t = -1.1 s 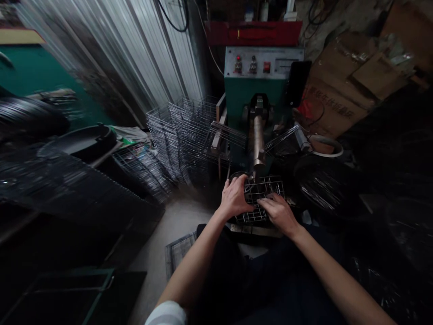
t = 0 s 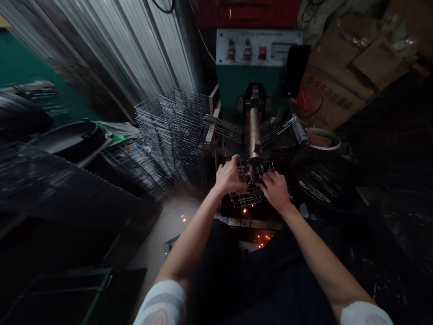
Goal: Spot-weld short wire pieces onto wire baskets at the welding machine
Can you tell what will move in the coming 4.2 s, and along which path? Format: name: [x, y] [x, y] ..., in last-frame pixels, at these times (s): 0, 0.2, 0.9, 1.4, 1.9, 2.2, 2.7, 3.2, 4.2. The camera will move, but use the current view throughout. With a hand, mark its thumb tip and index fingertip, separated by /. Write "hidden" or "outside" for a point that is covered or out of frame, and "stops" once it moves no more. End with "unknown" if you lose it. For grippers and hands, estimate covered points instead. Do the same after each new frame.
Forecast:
wire grid basket: [252, 184] [249, 182] [252, 204] [255, 209] [261, 198] [260, 196] [257, 194] [253, 187] [240, 212]
bunch of short wire pieces: hidden hidden [278, 211] [263, 209] [265, 202] [266, 199] [265, 192] hidden hidden
left hand: [247, 186]/[240, 158] [248, 182]/[239, 152] [231, 219]/[226, 188] [248, 221]/[245, 183] [254, 207]/[248, 174] [254, 210]/[248, 175] [254, 203]/[247, 168] [253, 189]/[244, 154] [235, 153]/[235, 142]
right hand: [258, 182]/[260, 182] [262, 179]/[259, 180] [296, 216]/[278, 205] [259, 219]/[251, 212] [265, 207]/[254, 204] [264, 208]/[254, 203] [263, 200]/[254, 196] [259, 183]/[260, 181] [267, 152]/[271, 152]

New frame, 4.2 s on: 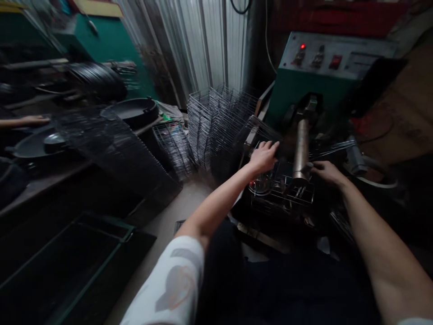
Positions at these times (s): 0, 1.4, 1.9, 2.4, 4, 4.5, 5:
wire grid basket: [283, 191] [283, 191] [283, 191] [272, 272] [266, 260] [281, 285] [282, 287]
bent wire frame: hidden hidden hidden hidden [339, 156] outside [293, 242]
left hand: [272, 161]/[275, 150] [190, 223]/[179, 221] [195, 225]/[192, 223] [240, 141]/[238, 133] [214, 231]/[219, 227] [257, 242]/[259, 237] [245, 250]/[253, 241]

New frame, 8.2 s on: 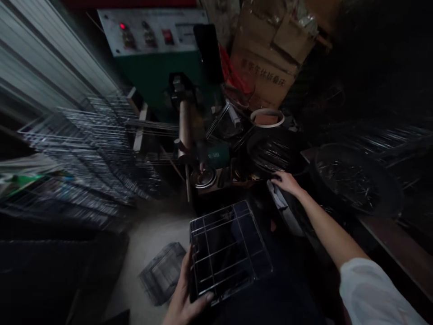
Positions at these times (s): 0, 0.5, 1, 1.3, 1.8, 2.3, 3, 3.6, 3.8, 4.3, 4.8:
wire grid basket: [229, 251] [230, 250] [232, 249] [226, 266] [233, 249] stops
bent wire frame: hidden hidden [263, 132] [263, 142] [221, 210] hidden hidden hidden hidden hidden hidden
right hand: [274, 182]/[272, 177] [274, 163]/[271, 162] [333, 208]/[331, 211] [355, 270]/[349, 277] [265, 239]/[261, 223] [263, 235]/[258, 225] [261, 236]/[256, 222] [260, 234]/[257, 221] [258, 232]/[255, 220] [257, 233]/[255, 219] [260, 236]/[257, 226]

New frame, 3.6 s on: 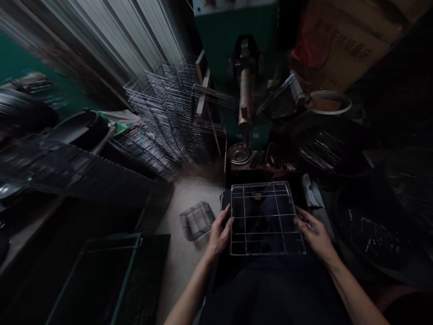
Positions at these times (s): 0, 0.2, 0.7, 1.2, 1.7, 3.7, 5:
wire grid basket: [266, 218] [267, 219] [265, 221] [265, 221] [265, 220] [273, 199] [276, 204]
left hand: [234, 217]/[231, 205] [235, 219]/[232, 204] [234, 219]/[231, 204] [232, 218]/[232, 205] [232, 220]/[233, 207] [268, 206]/[266, 178] [265, 206]/[265, 178]
right hand: [296, 219]/[292, 207] [294, 217]/[290, 206] [292, 216]/[291, 204] [294, 220]/[291, 211] [293, 221]/[288, 214] [335, 210]/[336, 210] [343, 220]/[346, 222]

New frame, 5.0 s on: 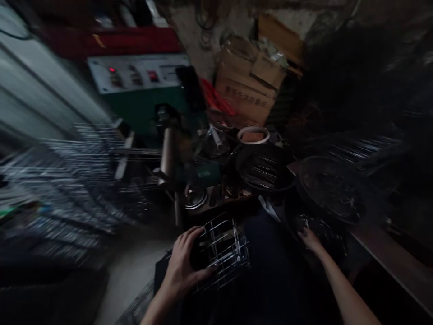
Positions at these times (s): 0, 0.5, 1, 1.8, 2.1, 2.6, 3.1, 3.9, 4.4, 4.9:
wire grid basket: [220, 253] [209, 256] [207, 257] [203, 252] [189, 228] [181, 225] [181, 234] [193, 249] [184, 237] [190, 220]
bunch of short wire pieces: hidden [301, 228] [302, 231] [303, 237] [261, 210] [209, 226] [216, 221] [215, 241] [229, 219] [200, 221]
left hand: [210, 261]/[203, 229] [203, 273]/[195, 229] [203, 271]/[194, 229] [189, 266]/[181, 231] [188, 244]/[180, 222] [185, 243]/[172, 221] [181, 248]/[167, 224] [179, 269]/[170, 235] [180, 262]/[168, 230] [183, 240]/[169, 212]
right hand: [295, 229]/[297, 231] [297, 231]/[298, 230] [296, 236]/[292, 230] [296, 229]/[298, 231] [257, 210]/[260, 210] [199, 230]/[192, 232] [205, 222]/[198, 222] [209, 241]/[198, 240] [218, 224]/[217, 221] [199, 232]/[184, 232]

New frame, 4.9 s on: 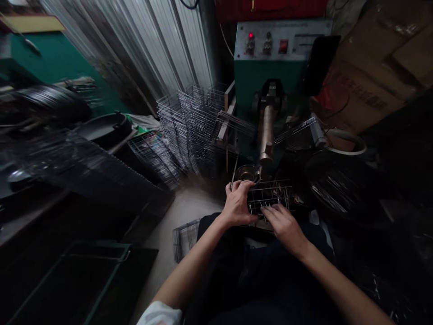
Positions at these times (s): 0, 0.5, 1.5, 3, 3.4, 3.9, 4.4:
wire grid basket: [267, 202] [267, 200] [260, 186] [258, 181] stops
bunch of short wire pieces: [276, 209] [275, 206] [271, 190] [292, 198] [299, 217] [315, 223] [300, 229]
left hand: [256, 215]/[254, 185] [258, 213]/[255, 183] [255, 192]/[254, 164] [253, 184]/[252, 151] [253, 182]/[250, 153] [249, 189]/[238, 151] [244, 198]/[237, 171]
right hand: [271, 218]/[258, 209] [273, 214]/[258, 206] [267, 191]/[258, 188] [288, 196]/[285, 195] [292, 213]/[290, 212] [305, 218]/[309, 222] [293, 219]/[296, 221]

